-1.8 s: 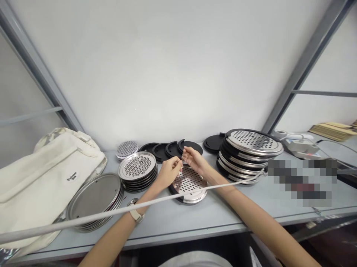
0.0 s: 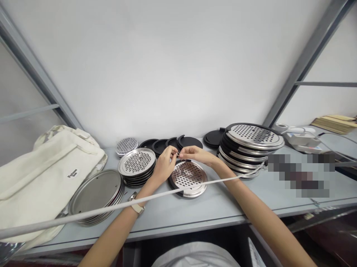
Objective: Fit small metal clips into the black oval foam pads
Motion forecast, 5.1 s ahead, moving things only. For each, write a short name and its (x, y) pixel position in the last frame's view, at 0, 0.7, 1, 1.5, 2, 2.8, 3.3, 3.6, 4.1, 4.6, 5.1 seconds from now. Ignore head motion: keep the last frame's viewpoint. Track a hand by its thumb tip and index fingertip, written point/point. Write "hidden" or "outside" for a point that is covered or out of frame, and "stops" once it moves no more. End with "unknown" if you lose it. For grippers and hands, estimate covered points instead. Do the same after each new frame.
round black holder with perforated metal face: (188, 179) (185, 179) (186, 177) (187, 176) (190, 178) (189, 183) (189, 182) (187, 181) (182, 178) (181, 178) (177, 177)
small metal clip: (178, 154) (193, 154) (190, 149) (194, 143) (192, 156) (197, 162) (189, 162) (186, 165) (190, 165) (192, 166) (196, 167)
left hand: (175, 154)/(178, 152) (186, 167)/(179, 166) (187, 161)/(179, 158) (195, 185)/(191, 178) (201, 198)/(196, 194) (181, 164)/(183, 160) (178, 164)/(177, 166) (178, 163)/(177, 165) (185, 166)/(185, 162) (190, 172)/(190, 172) (185, 169)/(186, 168)
right hand: (181, 156)/(180, 158) (190, 152)/(191, 155) (190, 145)/(191, 149) (192, 141)/(194, 146) (186, 154)/(193, 157) (195, 162)/(200, 163) (187, 163)/(191, 162) (188, 166)/(189, 166) (192, 166)/(194, 166) (191, 168)/(198, 168) (191, 167)/(197, 166)

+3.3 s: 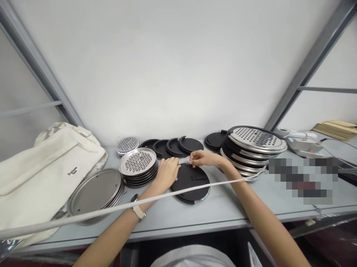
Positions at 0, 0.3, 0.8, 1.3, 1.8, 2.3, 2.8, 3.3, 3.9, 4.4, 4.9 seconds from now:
round black holder with perforated metal face: (190, 183) (188, 182) (183, 179) (182, 179) (178, 178) (177, 177) (178, 177) (178, 177) (178, 178) (178, 181) (185, 190)
small metal clip: (190, 163) (187, 167) (192, 166) (194, 167) (197, 169) (194, 168) (191, 164) (191, 163) (192, 165) (189, 165) (187, 163)
left hand: (179, 165)/(178, 167) (179, 164)/(178, 166) (186, 168)/(186, 164) (191, 173)/(191, 173) (186, 170)/(187, 170) (189, 170)/(189, 169) (188, 170)/(192, 164) (189, 171)/(194, 163) (189, 170)/(190, 168) (187, 171)/(185, 172) (186, 169)/(187, 168)
right hand: (189, 164)/(192, 164) (189, 168)/(190, 168) (193, 168)/(195, 167) (192, 170)/(200, 169) (192, 168)/(198, 168) (191, 166)/(196, 167) (190, 166)/(196, 167) (191, 167)/(196, 169) (190, 165)/(198, 169) (188, 166)/(197, 169) (188, 166)/(191, 164)

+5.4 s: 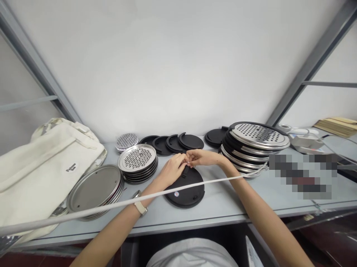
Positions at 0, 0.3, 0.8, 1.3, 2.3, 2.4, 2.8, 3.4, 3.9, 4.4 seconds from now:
left hand: (185, 164)/(189, 164) (183, 164)/(188, 163) (181, 164)/(184, 164) (178, 163)/(180, 161) stops

